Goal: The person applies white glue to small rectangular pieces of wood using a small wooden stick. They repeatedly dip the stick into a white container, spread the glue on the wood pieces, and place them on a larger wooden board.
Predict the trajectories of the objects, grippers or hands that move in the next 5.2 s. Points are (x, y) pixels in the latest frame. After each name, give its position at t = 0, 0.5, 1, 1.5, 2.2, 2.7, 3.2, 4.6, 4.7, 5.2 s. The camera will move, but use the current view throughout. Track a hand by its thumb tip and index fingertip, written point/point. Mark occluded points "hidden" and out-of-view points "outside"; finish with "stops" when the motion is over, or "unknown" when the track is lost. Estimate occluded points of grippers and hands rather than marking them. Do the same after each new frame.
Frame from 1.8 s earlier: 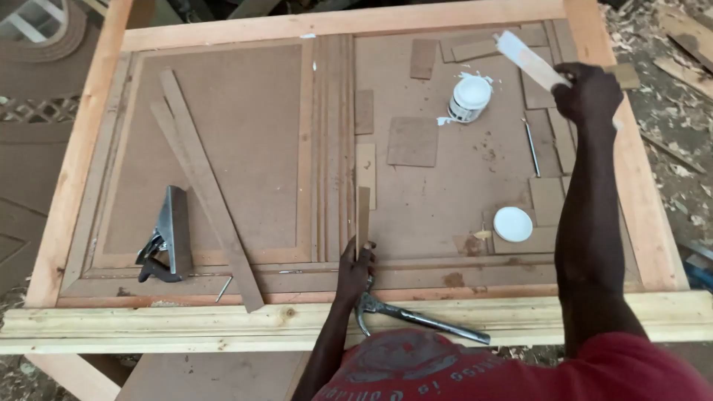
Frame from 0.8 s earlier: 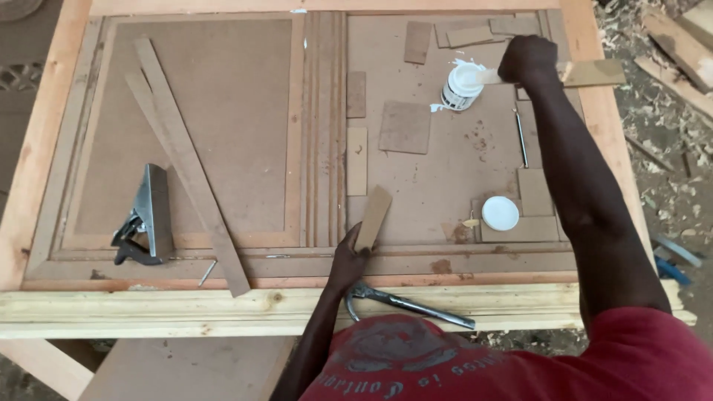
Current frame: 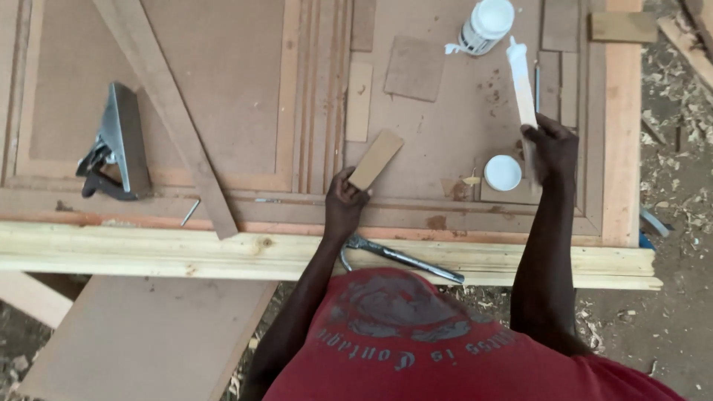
wooden glue-spreading stick: (526, 114) (424, 188) (434, 174) (427, 173) (409, 189) (427, 165) (410, 187) (461, 168) (461, 165) (487, 146)
short tan wood strip: (375, 160) (379, 155) (375, 160) (380, 162) (380, 160) (377, 160) (377, 157) (393, 186) stops
left hand: (370, 192)/(352, 168) (373, 186)/(355, 163) (370, 187)/(354, 166) (374, 188)/(358, 165) (360, 181)/(360, 168) (352, 182)/(355, 170) (350, 176)/(356, 170) (372, 181)/(378, 170) (382, 184)/(386, 177) (367, 176)/(371, 174)
right hand: (520, 127)/(533, 116) (435, 198)/(432, 185) (441, 187)/(437, 174) (439, 196)/(437, 181) (424, 210)/(420, 196) (437, 189)/(436, 174) (427, 216)/(425, 199) (454, 193)/(465, 182) (454, 190)/(463, 179) (475, 172)/(486, 159)

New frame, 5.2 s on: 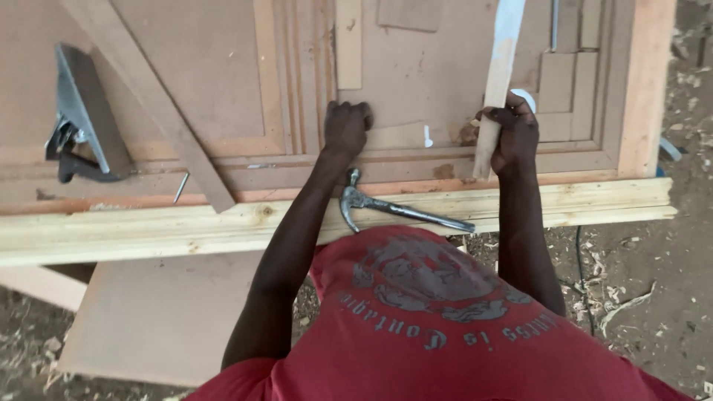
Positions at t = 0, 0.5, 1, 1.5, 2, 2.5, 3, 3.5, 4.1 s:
wooden glue-spreading stick: (498, 80) (525, 38) (528, 4) (591, 53) (598, 81) (585, 87) (609, 99) (597, 120) (585, 126)
short tan wood strip: (392, 137) (393, 137) (401, 132) (420, 138) stops
round white lid: (521, 101) (521, 101) (521, 101) (534, 109) (454, 69) (281, 15) stops
wide tan wood strip: (549, 127) (549, 127) (549, 127) (549, 127) (549, 127) (549, 127) (528, 126) (307, 89) (290, 80)
brown square wood piece: hidden hidden hidden hidden hidden (615, 119) (615, 119) (615, 119) (556, 102)
left hand: (364, 128)/(368, 126) (366, 133)/(379, 122) (370, 126)/(372, 113) (500, 146)/(517, 97) (450, 93)/(443, 46) (493, 123)/(494, 105) (501, 127)/(501, 110) (286, 81)/(267, 55) (500, 133)/(509, 83)
right hand: (485, 112)/(496, 97) (524, 61)/(520, 34) (523, 27)/(516, 12) (595, 61)/(591, 39) (601, 94)/(597, 72) (589, 95)/(587, 80) (611, 118)/(608, 100) (598, 138)/(592, 120) (583, 144)/(585, 126)

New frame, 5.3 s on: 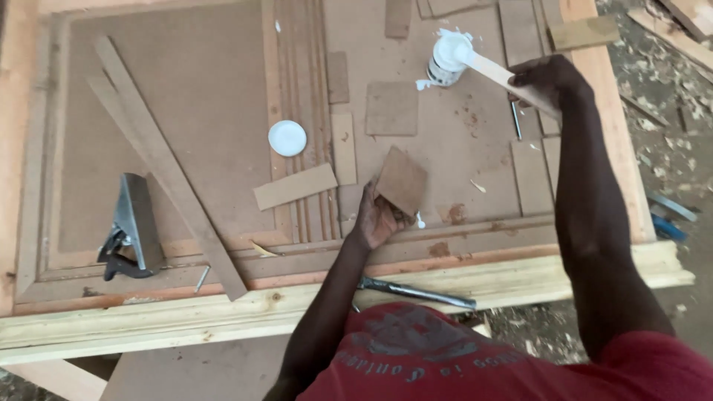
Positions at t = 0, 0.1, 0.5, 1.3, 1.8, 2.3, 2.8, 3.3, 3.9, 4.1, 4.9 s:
wooden glue-spreading stick: (509, 80) (512, 102) (465, 181) (454, 187) (440, 198) (464, 220) (529, 194) (545, 201) (555, 208) (553, 210) (520, 205)
brown square wood piece: (401, 182) (405, 178) (409, 169) (415, 171) (409, 171) (412, 175) (452, 180) (470, 215) (482, 200) (484, 200) (476, 207)
left hand: (372, 180)/(403, 181) (379, 174)/(407, 177) (377, 163)/(403, 172) (384, 179)/(400, 178) (384, 181)/(400, 178) (389, 183)/(397, 184) (436, 198)/(442, 182) (435, 234)/(441, 227) (457, 222)/(452, 219) (460, 226)/(448, 226) (454, 192)/(469, 183)
right hand: (510, 84)/(505, 74) (519, 109)/(513, 96) (472, 197)/(476, 178) (465, 200)/(461, 188) (452, 208)/(446, 197) (476, 234)/(472, 221) (527, 230)/(536, 215) (536, 234)/(552, 220) (539, 236)/(557, 224) (539, 235)/(555, 221) (515, 230)/(526, 214)

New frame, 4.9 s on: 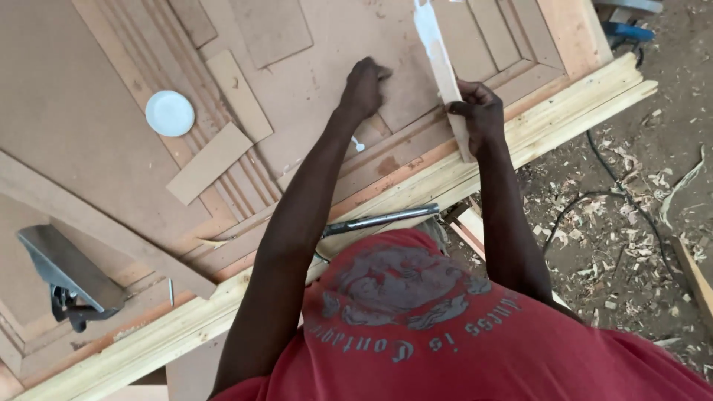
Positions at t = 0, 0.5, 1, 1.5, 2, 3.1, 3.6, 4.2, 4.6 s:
wooden glue-spreading stick: (443, 78) (443, 85) (443, 84) (450, 78) (437, 80) (452, 78) (449, 92) (451, 93) (492, 73)
narrow tan wood strip: (495, 32) (495, 32) (495, 32) (495, 32) (495, 32) (502, 25) outside (289, 35) (289, 35)
large tan rectangular wood piece: (468, 45) (468, 45) (468, 45) (468, 45) (468, 45) (468, 45) (468, 45) (468, 45) (451, 41)
left hand: (377, 91)/(389, 72) (396, 98)/(400, 65) (382, 85)/(395, 72) (429, 92)/(403, 73) (395, 97)/(389, 70) (495, 20)/(505, 16) outside (359, 67)/(352, 66) (451, 71)/(450, 75)
right hand: (446, 110)/(453, 86) (445, 105)/(446, 84) (445, 107)/(448, 83) (451, 96)/(452, 76) (440, 98)/(440, 78) (446, 88)/(448, 75) (448, 102)/(447, 86) (455, 102)/(451, 86) (495, 87)/(495, 66)

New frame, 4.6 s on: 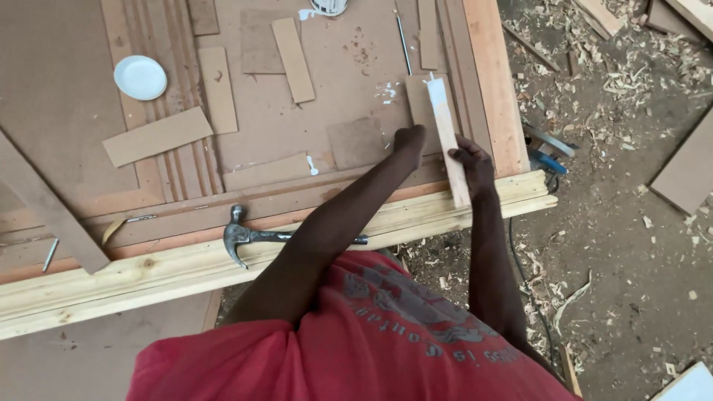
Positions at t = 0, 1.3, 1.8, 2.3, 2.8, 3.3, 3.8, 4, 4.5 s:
wooden glue-spreading stick: (448, 141) outside (402, 32) (385, 92) (368, 116) (365, 86) (387, 97) (379, 122) (399, 102)
large tan rectangular wood piece: (423, 109) (271, 141) (310, 87) (324, 80) stops
left hand: (417, 133)/(416, 137) (263, 178)/(259, 159) (305, 115)/(307, 108) (316, 115)/(320, 107) (330, 113)/(326, 101) (329, 114)/(315, 100) (324, 111)/(315, 100) (325, 116)/(319, 107) (327, 109)/(323, 101)
right hand: (448, 152)/(452, 137) outside (403, 39)/(409, 26) (391, 104)/(388, 89) (381, 133)/(374, 116) (375, 104)/(368, 87) (396, 111)/(393, 96) (388, 137)/(388, 126) (402, 118)/(397, 105)

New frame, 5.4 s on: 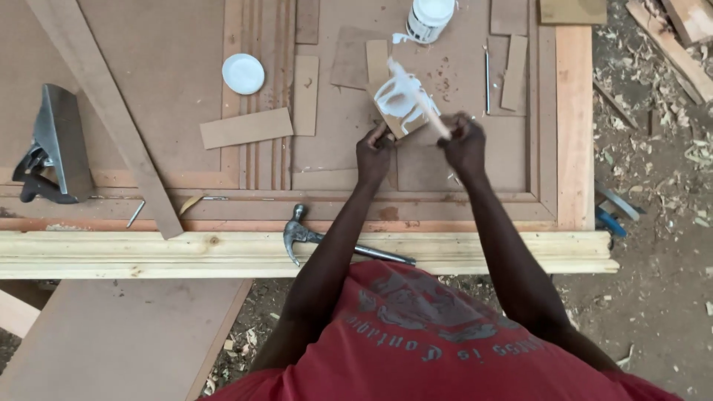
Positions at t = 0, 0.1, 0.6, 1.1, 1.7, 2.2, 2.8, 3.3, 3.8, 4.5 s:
wooden glue-spreading stick: (430, 114) (431, 103) (472, 35) (458, 4) hidden hidden hidden hidden hidden hidden
large tan rectangular wood piece: (403, 104) (404, 103) (405, 104) (421, 109) (473, 121) (506, 173) (507, 150) (496, 156) stops
left hand: (391, 136)/(385, 120) (391, 135)/(387, 119) (397, 136)/(384, 118) (402, 149)/(397, 145) (428, 144)/(438, 128) (465, 141)/(479, 143) (446, 154)/(440, 143) (438, 154)/(442, 147) stops
right hand: (438, 141)/(445, 126) (442, 131)/(441, 111) (485, 68)/(485, 42) (450, 8)/outside (548, 150)/(551, 148) (541, 203)/(546, 200) (497, 176)/(498, 180) (475, 184)/(475, 185) (479, 144)/(488, 130) (497, 147)/(495, 136)

